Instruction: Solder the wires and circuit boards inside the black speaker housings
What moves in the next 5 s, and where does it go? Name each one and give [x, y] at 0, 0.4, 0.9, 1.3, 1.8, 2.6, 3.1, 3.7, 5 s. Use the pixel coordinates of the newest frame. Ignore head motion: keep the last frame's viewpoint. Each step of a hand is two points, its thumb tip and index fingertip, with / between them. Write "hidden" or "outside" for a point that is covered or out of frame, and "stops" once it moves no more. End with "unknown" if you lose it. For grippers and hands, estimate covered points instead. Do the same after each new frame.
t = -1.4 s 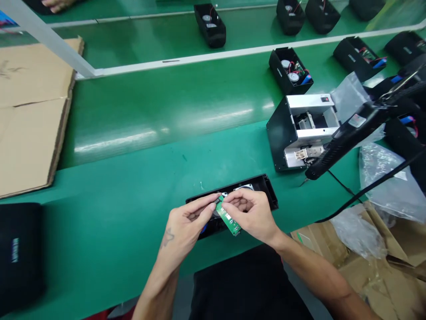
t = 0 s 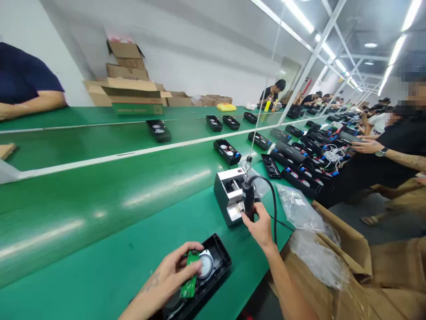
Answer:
green circuit board: [190, 275] [180, 275] [175, 276] [176, 275] [178, 275] [177, 273] [176, 274] [175, 276] [175, 278]
black electric screwdriver: [249, 201] [245, 193] [193, 183] [185, 184] [179, 187] [177, 189] [177, 187] [177, 188] [172, 188]
left hand: [202, 257]/[202, 250] [192, 251]/[193, 248] [186, 248]/[193, 253] [185, 248]/[193, 252] [186, 247]/[194, 250] [186, 247]/[194, 248] [187, 247]/[194, 250] stops
right hand: [243, 212]/[247, 210] [230, 197]/[236, 182] [176, 195]/[187, 173] [174, 190]/[180, 177] [169, 194]/[172, 182] [167, 201]/[175, 182] [167, 202]/[173, 183] [165, 200]/[174, 180] [162, 203]/[169, 185]

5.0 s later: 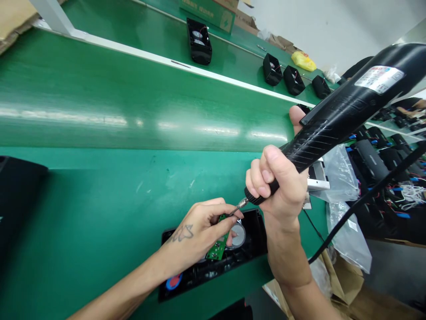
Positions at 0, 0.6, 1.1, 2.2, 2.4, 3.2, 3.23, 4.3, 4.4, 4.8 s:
black speaker housing: [213, 253] [213, 253] [213, 253] [218, 248] [216, 250] [220, 237] [219, 238] [217, 248] [219, 244] [220, 243]
green circuit board: [218, 242] [220, 239] [227, 243] hidden hidden hidden hidden hidden hidden hidden
black electric screwdriver: [333, 123] [379, 121] [332, 198] [339, 207] [339, 207] [339, 207] [339, 207] [339, 207] [339, 207] [359, 229]
left hand: [240, 218]/[246, 224] [242, 217]/[243, 221] [250, 226]/[245, 213] [192, 275]/[200, 265] [195, 277]/[201, 271] [199, 263]/[189, 251] [199, 264]/[188, 250] [195, 271]/[196, 268] [195, 270]/[198, 272] [199, 270]/[200, 271]
right hand: [268, 144]/[280, 115] [296, 140]/[298, 116] [298, 203]/[310, 199] [220, 277]/[217, 278] [227, 288]/[213, 282] [223, 259]/[202, 242] [222, 258]/[202, 241] [348, 223]/[381, 209] [343, 208]/[361, 201] [397, 241]/[344, 203]

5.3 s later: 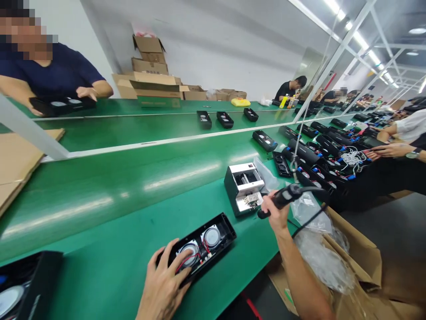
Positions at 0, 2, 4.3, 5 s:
black speaker housing: [198, 249] [202, 244] [197, 253] [192, 239]
black electric screwdriver: [280, 200] [204, 262] [239, 248] [261, 198]
left hand: [187, 270]/[191, 270] [190, 266]/[201, 256] [207, 259]/[211, 252] [189, 235]/[188, 237]
right hand: [265, 196]/[270, 196] [173, 284]/[183, 272] [211, 255]/[218, 245] [232, 246]/[241, 225]

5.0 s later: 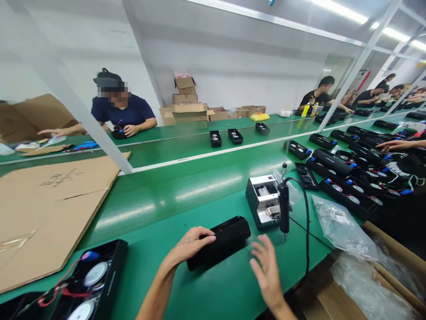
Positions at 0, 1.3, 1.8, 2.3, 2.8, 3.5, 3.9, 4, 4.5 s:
black speaker housing: [218, 243] [208, 207] [185, 205] [161, 201] [160, 200] [157, 200] [157, 200] [159, 200] [177, 193]
left hand: [216, 238]/[215, 241] [210, 219]/[208, 221] [197, 214]/[197, 216] [184, 212]/[184, 214] [184, 213]/[183, 213] [183, 212]/[183, 213] [184, 212]/[184, 211] [184, 211]/[184, 210] [186, 198]/[181, 199]
right hand: [255, 256]/[264, 236] [221, 216]/[214, 204] [222, 219]/[216, 206] [221, 219]/[211, 216] [221, 219]/[211, 218] [221, 220]/[211, 218] [220, 220]/[212, 219] [220, 221]/[212, 219] [216, 221]/[209, 220]

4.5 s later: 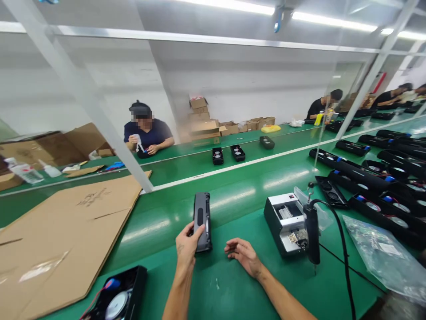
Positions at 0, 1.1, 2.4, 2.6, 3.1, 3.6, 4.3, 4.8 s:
black speaker housing: [202, 221] [212, 212] stops
black speaker housing: [118, 298] outside [234, 304] [235, 302] [242, 311] [255, 317] [254, 298] [252, 298]
green circuit board: hidden hidden [239, 289] [249, 270] [233, 262] [233, 262] outside hidden
left hand: [205, 218]/[199, 218] outside outside outside [211, 307]/[212, 300] outside outside [230, 319]/[237, 315]
right hand: [237, 246]/[228, 243] [231, 252]/[227, 250] [238, 297]/[226, 278] [251, 283]/[244, 265] outside/[266, 303] [258, 284]/[235, 284] outside outside

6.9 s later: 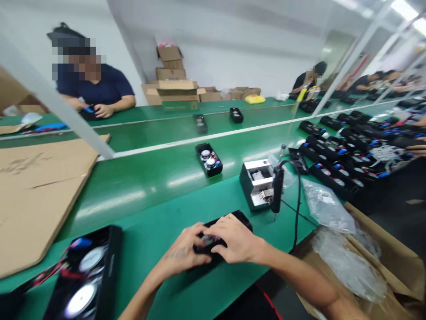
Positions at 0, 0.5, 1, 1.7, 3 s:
black electric screwdriver: [278, 189] [284, 185] [291, 180] [252, 230] [271, 221]

